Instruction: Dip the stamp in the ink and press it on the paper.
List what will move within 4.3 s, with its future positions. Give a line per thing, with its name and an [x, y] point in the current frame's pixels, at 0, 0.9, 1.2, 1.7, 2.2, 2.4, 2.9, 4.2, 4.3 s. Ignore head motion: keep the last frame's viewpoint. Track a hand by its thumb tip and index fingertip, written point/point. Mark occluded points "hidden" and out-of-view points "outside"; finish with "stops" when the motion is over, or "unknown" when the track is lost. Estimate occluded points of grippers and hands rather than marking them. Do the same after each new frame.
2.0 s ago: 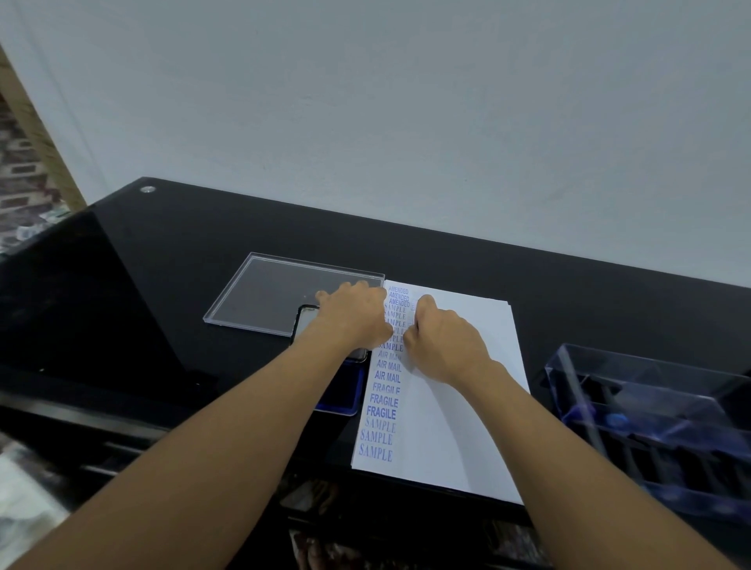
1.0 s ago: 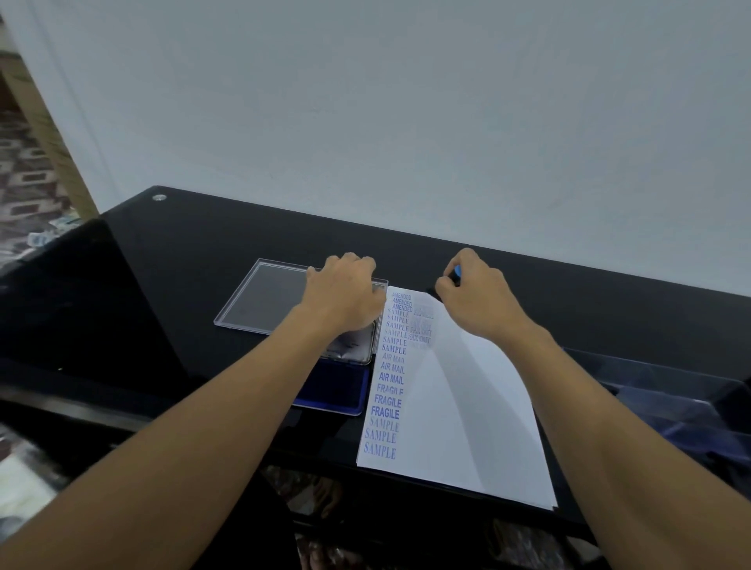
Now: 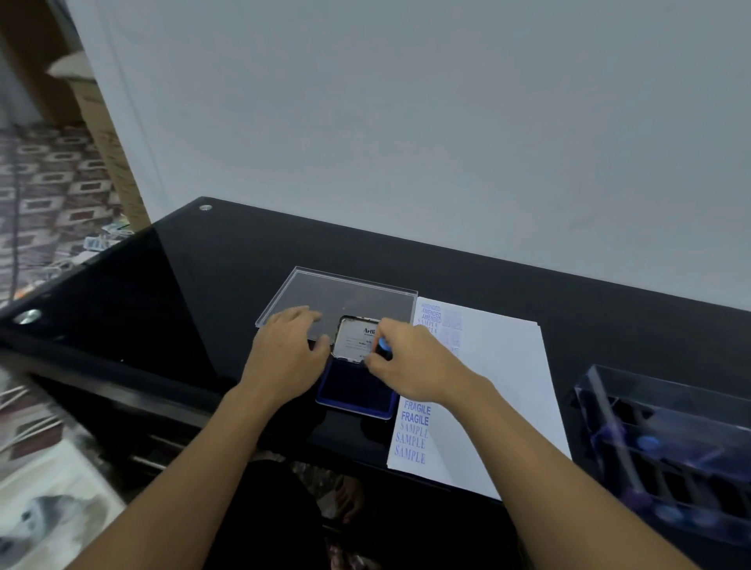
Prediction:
blue-handled rubber stamp: [383, 348] [336, 367] [337, 368] [333, 362] stops
left hand: [323, 334]/[317, 312] [307, 354]/[301, 324] stops
right hand: [368, 353]/[377, 352] [333, 366]/[339, 363] [333, 362]/[340, 360] stops

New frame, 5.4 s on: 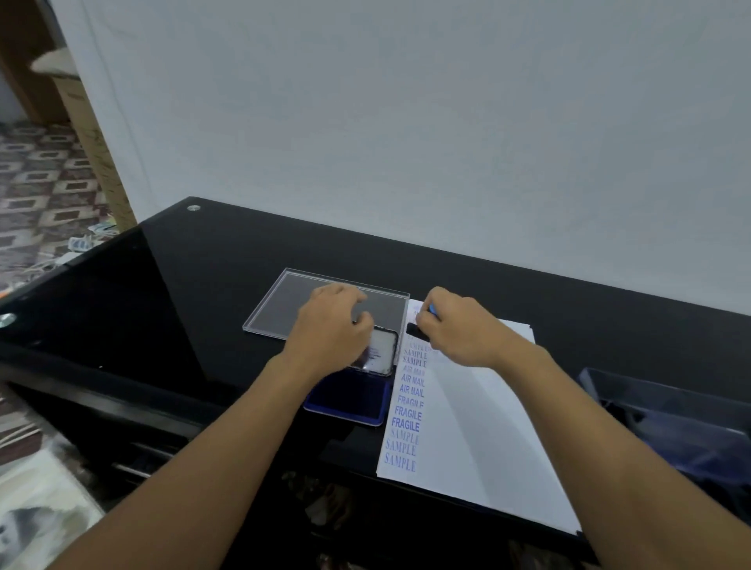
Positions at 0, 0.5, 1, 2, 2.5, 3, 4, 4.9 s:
blue-handled rubber stamp: [425, 323] [449, 345] [441, 354] [436, 357] [437, 357] [435, 358] [435, 359] [464, 322]
left hand: [363, 312]/[364, 294] [415, 329]/[408, 316] [414, 345]/[406, 323] [418, 352]/[407, 324] [419, 351]/[408, 328] [418, 351]/[407, 328] [419, 350]/[409, 330] [414, 322]/[406, 303]
right hand: [423, 313]/[429, 324] [442, 331]/[451, 340] [432, 346]/[442, 349] [432, 351]/[445, 351] [431, 348]/[443, 347] [432, 350]/[444, 349] [430, 348]/[444, 347] [469, 305]/[472, 317]

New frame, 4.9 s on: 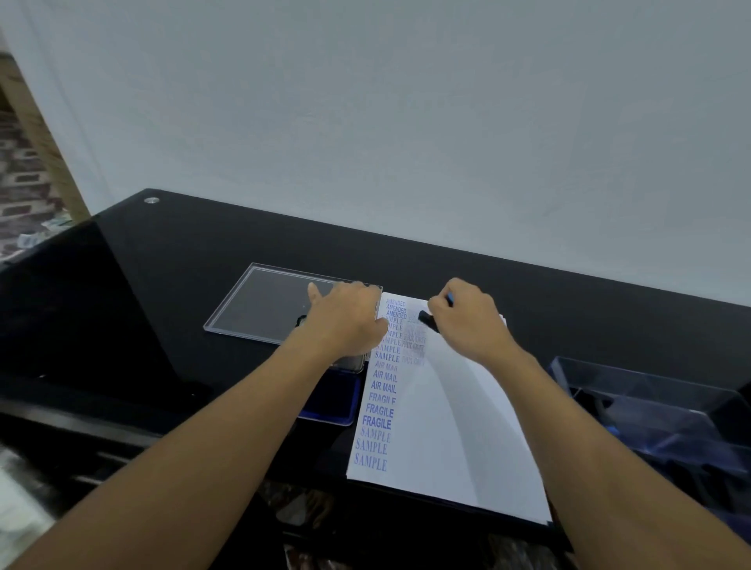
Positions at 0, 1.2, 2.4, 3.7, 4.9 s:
blue-handled rubber stamp: [434, 315] [390, 338] [284, 378] hidden hidden
left hand: [384, 316]/[377, 297] [324, 313]/[316, 289] [257, 367]/[243, 332] stops
right hand: [439, 297]/[442, 310] [387, 330]/[392, 334] [278, 372]/[293, 370] stops

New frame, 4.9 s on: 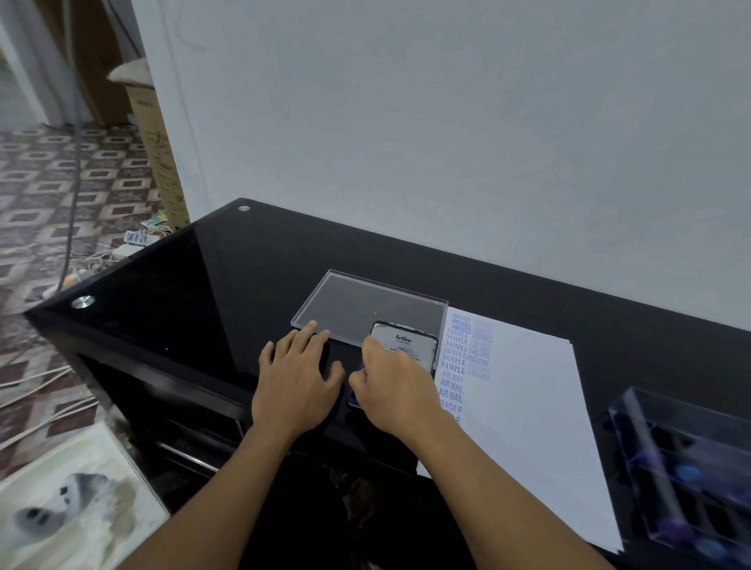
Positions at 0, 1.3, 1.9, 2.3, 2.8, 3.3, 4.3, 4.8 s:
blue-handled rubber stamp: hidden hidden hidden hidden [391, 356] [488, 348] [477, 370] [472, 375]
left hand: [336, 358]/[324, 327] [337, 359]/[324, 327] [335, 360]/[323, 328] [334, 353]/[328, 324] [360, 320]/[360, 291] [457, 331]/[454, 305] [453, 364]/[446, 348] [457, 373]/[446, 352]
right hand: [360, 367]/[370, 365] [360, 365]/[370, 363] [358, 366]/[367, 364] [359, 364]/[368, 363] [383, 353]/[392, 359] [489, 337]/[497, 344] [469, 364]/[478, 360] [465, 366]/[480, 363]

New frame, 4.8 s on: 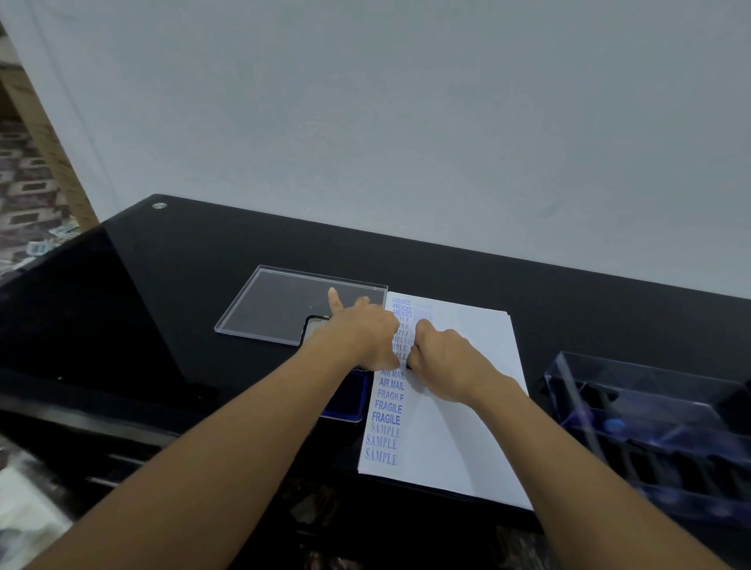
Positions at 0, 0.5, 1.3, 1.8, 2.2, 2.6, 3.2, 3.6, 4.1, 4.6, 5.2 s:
blue-handled rubber stamp: [412, 361] [410, 363] hidden hidden hidden hidden hidden hidden hidden [443, 319] [465, 300]
left hand: [398, 360]/[387, 339] [398, 385]/[388, 336] [397, 387]/[389, 336] [398, 388]/[391, 334] [397, 388]/[390, 337] [397, 388]/[390, 335] [398, 388]/[389, 336] [397, 387]/[386, 342] [397, 388]/[386, 342] [401, 356]/[393, 325] [390, 315]/[384, 298]
right hand: [404, 352]/[419, 347] [403, 359]/[418, 345] [395, 362]/[414, 343] [394, 361]/[415, 340] [396, 361]/[416, 344] [394, 366]/[414, 342] [396, 363]/[416, 343] [397, 361]/[419, 343] [396, 361]/[417, 342] [448, 298]/[455, 314] [475, 278]/[477, 294]

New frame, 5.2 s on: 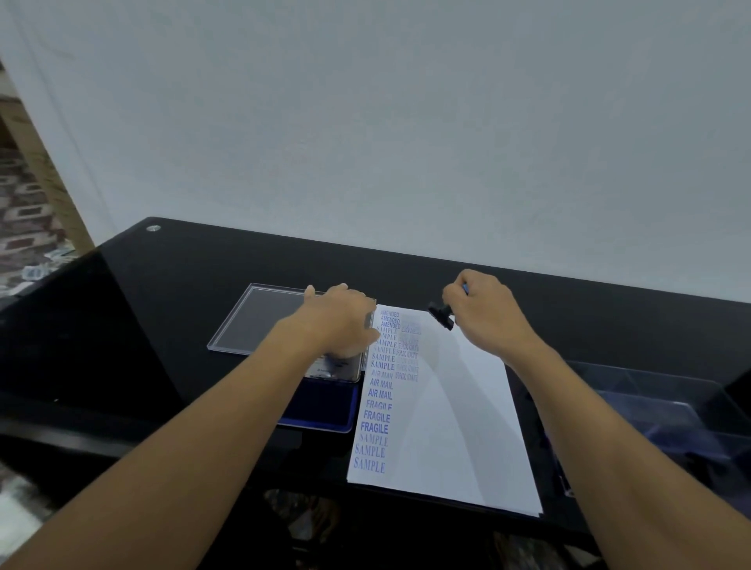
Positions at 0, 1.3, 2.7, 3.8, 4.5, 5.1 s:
blue-handled rubber stamp: [446, 310] [334, 376] hidden hidden hidden hidden
left hand: [376, 328]/[371, 311] [267, 371]/[261, 343] [261, 376]/[261, 346] stops
right hand: [454, 289]/[457, 304] [327, 379]/[332, 381] [318, 381]/[327, 384] [322, 381]/[330, 385] [318, 381]/[326, 381] [314, 379]/[322, 378]

